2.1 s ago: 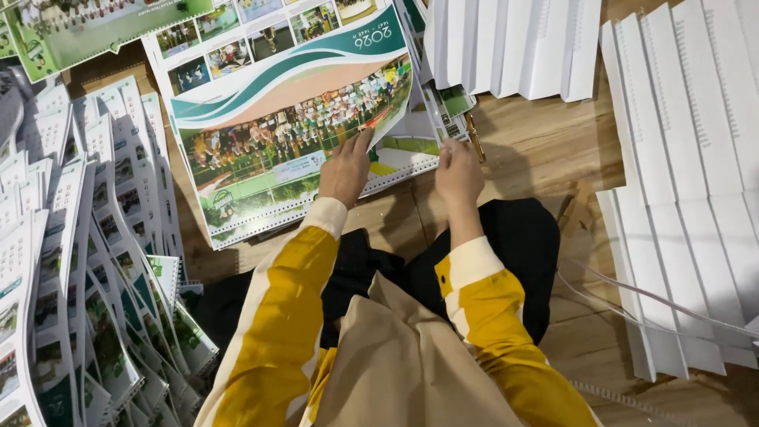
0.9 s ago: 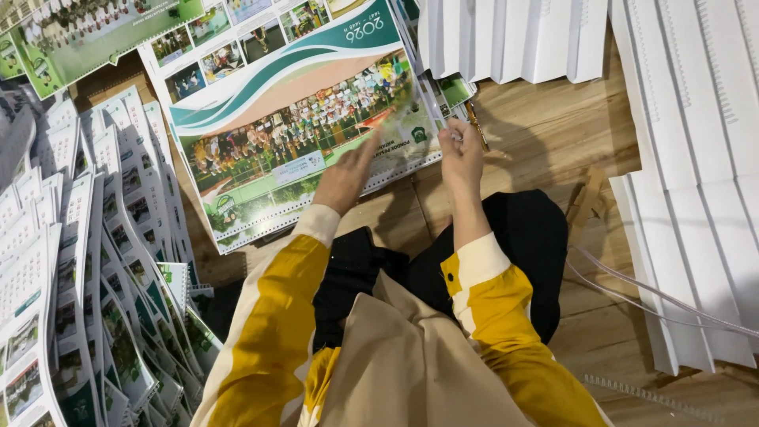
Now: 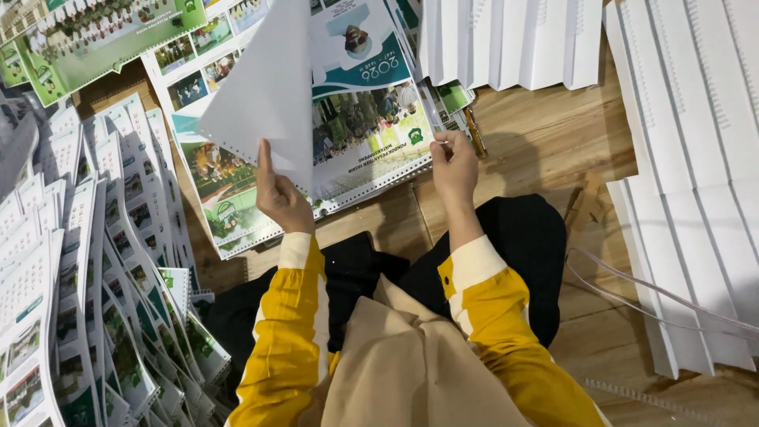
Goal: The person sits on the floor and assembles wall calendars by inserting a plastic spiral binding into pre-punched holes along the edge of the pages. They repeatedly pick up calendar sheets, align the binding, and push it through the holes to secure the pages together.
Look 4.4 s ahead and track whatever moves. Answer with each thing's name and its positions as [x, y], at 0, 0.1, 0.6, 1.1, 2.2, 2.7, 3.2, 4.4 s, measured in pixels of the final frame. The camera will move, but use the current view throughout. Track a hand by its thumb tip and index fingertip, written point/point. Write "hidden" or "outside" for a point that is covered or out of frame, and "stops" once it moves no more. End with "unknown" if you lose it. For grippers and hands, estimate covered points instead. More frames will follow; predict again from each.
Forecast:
2026 wall calendar sheet set: [255, 107] [261, 107] [286, 107] [285, 105] [230, 93] [285, 106] [225, 77] [290, 115]
left hand: [273, 179]/[263, 148] [285, 175]/[282, 143] [355, 169]/[369, 148] [381, 174]/[377, 150] [222, 172]/[224, 162] [363, 167]/[365, 156] [222, 140]/[201, 134] [383, 173]/[391, 159]
right hand: [434, 145]/[438, 138] [434, 142]/[435, 130] [419, 144]/[419, 113] [421, 148]/[422, 121] [414, 140]/[419, 139] [414, 137]/[410, 138] [414, 136]/[408, 131] [431, 148]/[434, 137]

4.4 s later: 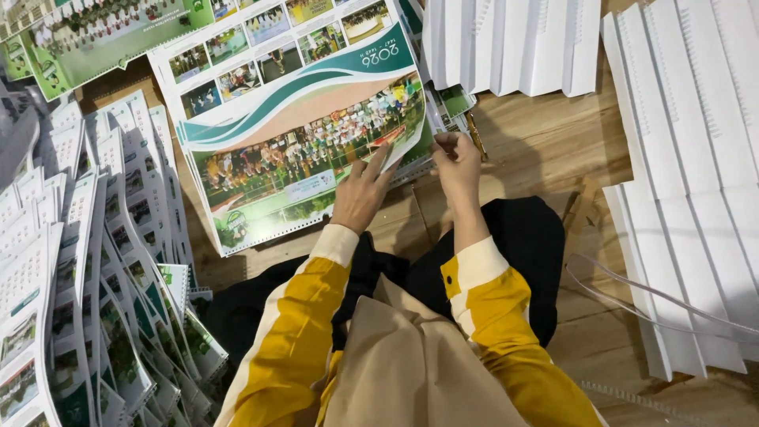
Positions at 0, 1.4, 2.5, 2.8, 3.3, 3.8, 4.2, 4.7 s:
2026 wall calendar sheet set: [296, 113] [250, 117] [293, 203] [268, 175] [214, 96] [261, 131] [279, 147] [288, 144]
left hand: [386, 172]/[394, 158] [294, 154]/[299, 129] [222, 275]/[200, 258] [187, 269]/[172, 247] [113, 161]/[65, 153] [161, 191]/[135, 184] [206, 212]/[181, 208] [221, 209]/[204, 206]
right hand: [433, 148]/[437, 137] [447, 141]/[439, 137] [419, 187]/[436, 164] [463, 175]/[459, 164] [408, 74]/[413, 51] [425, 113]/[428, 90] [403, 105]/[402, 90] [425, 143]/[426, 119]

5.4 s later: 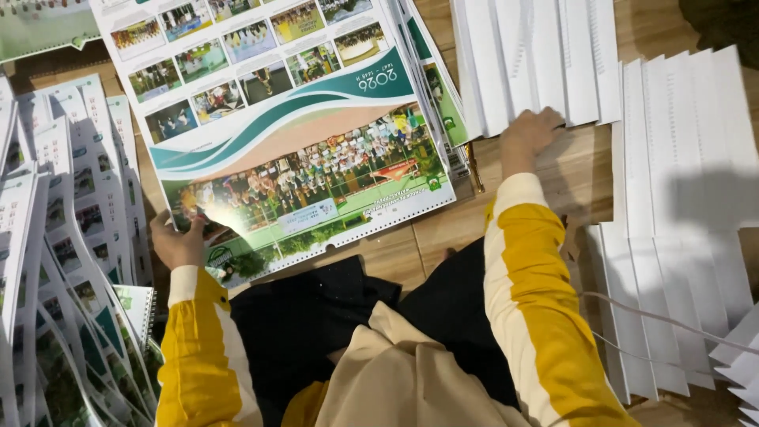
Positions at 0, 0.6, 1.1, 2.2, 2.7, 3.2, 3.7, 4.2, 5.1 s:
2026 wall calendar sheet set: [279, 119] [285, 107] [284, 103] [286, 169] [286, 169] [292, 176] stops
white spiral binding strip: [522, 62] [510, 26] [538, 17] [399, 233] [396, 236] [400, 226] stops
left hand: [200, 221]/[167, 214] [202, 210]/[168, 206] [203, 208]/[160, 206] [364, 246]/[366, 249] [371, 245]/[377, 243] [372, 237]/[377, 241] [363, 238]/[367, 246] [364, 237]/[369, 245] [351, 241]/[353, 246]
right hand: [517, 125]/[524, 123] [495, 49]/[494, 42] [532, 59]/[532, 48] [438, 222]/[430, 231] [425, 224]/[419, 227] [427, 212]/[423, 218] [429, 210]/[427, 217] stops

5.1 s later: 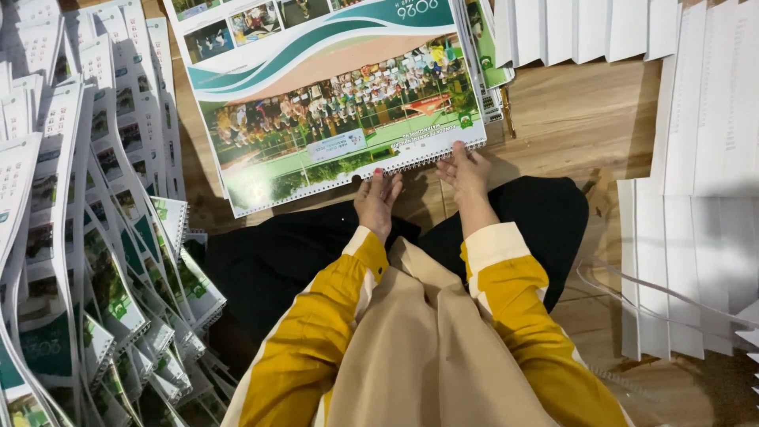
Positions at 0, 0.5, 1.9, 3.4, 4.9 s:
2026 wall calendar sheet set: [332, 85] [330, 84] [326, 81] [339, 37] [343, 94]
white spiral binding strip: [428, 160] [428, 161] [424, 160] [466, 119] [459, 116]
white spiral binding strip: hidden hidden hidden outside [367, 188]
left hand: [377, 169]/[379, 177] [383, 171]/[372, 178] [379, 169]/[372, 183] [403, 138]/[424, 157] [317, 209]/[316, 199]
right hand: [460, 142]/[457, 151] [456, 143]/[456, 154] [469, 137]/[474, 147] outside [376, 182]/[373, 182]

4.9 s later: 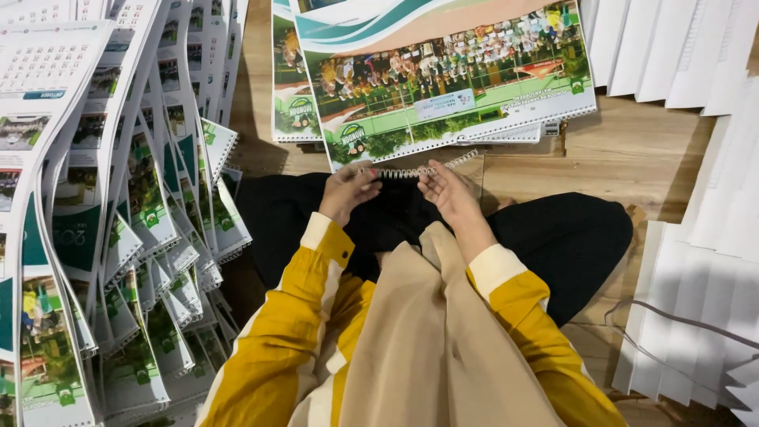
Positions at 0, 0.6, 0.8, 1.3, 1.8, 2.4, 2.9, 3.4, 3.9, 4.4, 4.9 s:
white spiral binding strip: [417, 171] [436, 163] [423, 167] [422, 168] [403, 157] [401, 157] [401, 159] stops
left hand: [374, 176]/[371, 166] [411, 177]/[410, 180] [422, 172]/[412, 161] [382, 174]/[383, 170] [359, 162]/[362, 167] [358, 163]/[361, 167] [355, 166]/[357, 168] [355, 163]/[355, 169] [352, 165]/[351, 166] [352, 165]/[350, 166] [364, 160]/[359, 169]
right hand: [435, 165]/[429, 165] [439, 161]/[441, 149] [435, 175]/[431, 151] [450, 159]/[432, 169] [423, 142]/[419, 153] [428, 142]/[427, 151] [428, 142]/[426, 154] [432, 141]/[431, 150] [425, 146]/[424, 156] stops

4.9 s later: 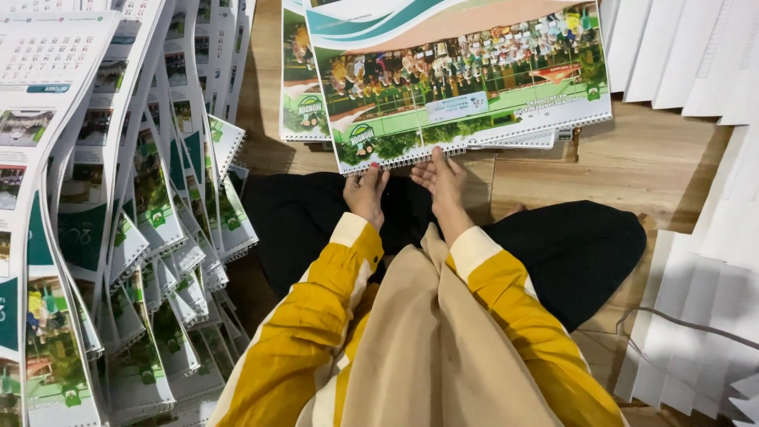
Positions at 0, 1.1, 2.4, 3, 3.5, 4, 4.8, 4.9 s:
white spiral binding strip: [556, 128] [552, 134] [553, 132] [554, 135] [558, 133] [559, 132] [554, 135] [545, 140]
white spiral binding strip: [406, 163] [403, 165] [402, 165] [402, 166] [404, 165] [404, 164] [399, 166] [389, 166]
left hand: [373, 163]/[368, 172] [377, 166]/[371, 172] [367, 169]/[365, 171] [352, 169]/[353, 174] [366, 165]/[362, 170] [382, 167]/[371, 173] [377, 161]/[372, 169] [367, 157]/[362, 165]
right hand: [438, 147]/[434, 159] [437, 155]/[444, 156] [439, 154]/[443, 157] [457, 148]/[454, 155] [444, 151]/[448, 161] [434, 155]/[444, 158] [447, 147]/[448, 160] [454, 147]/[451, 161]

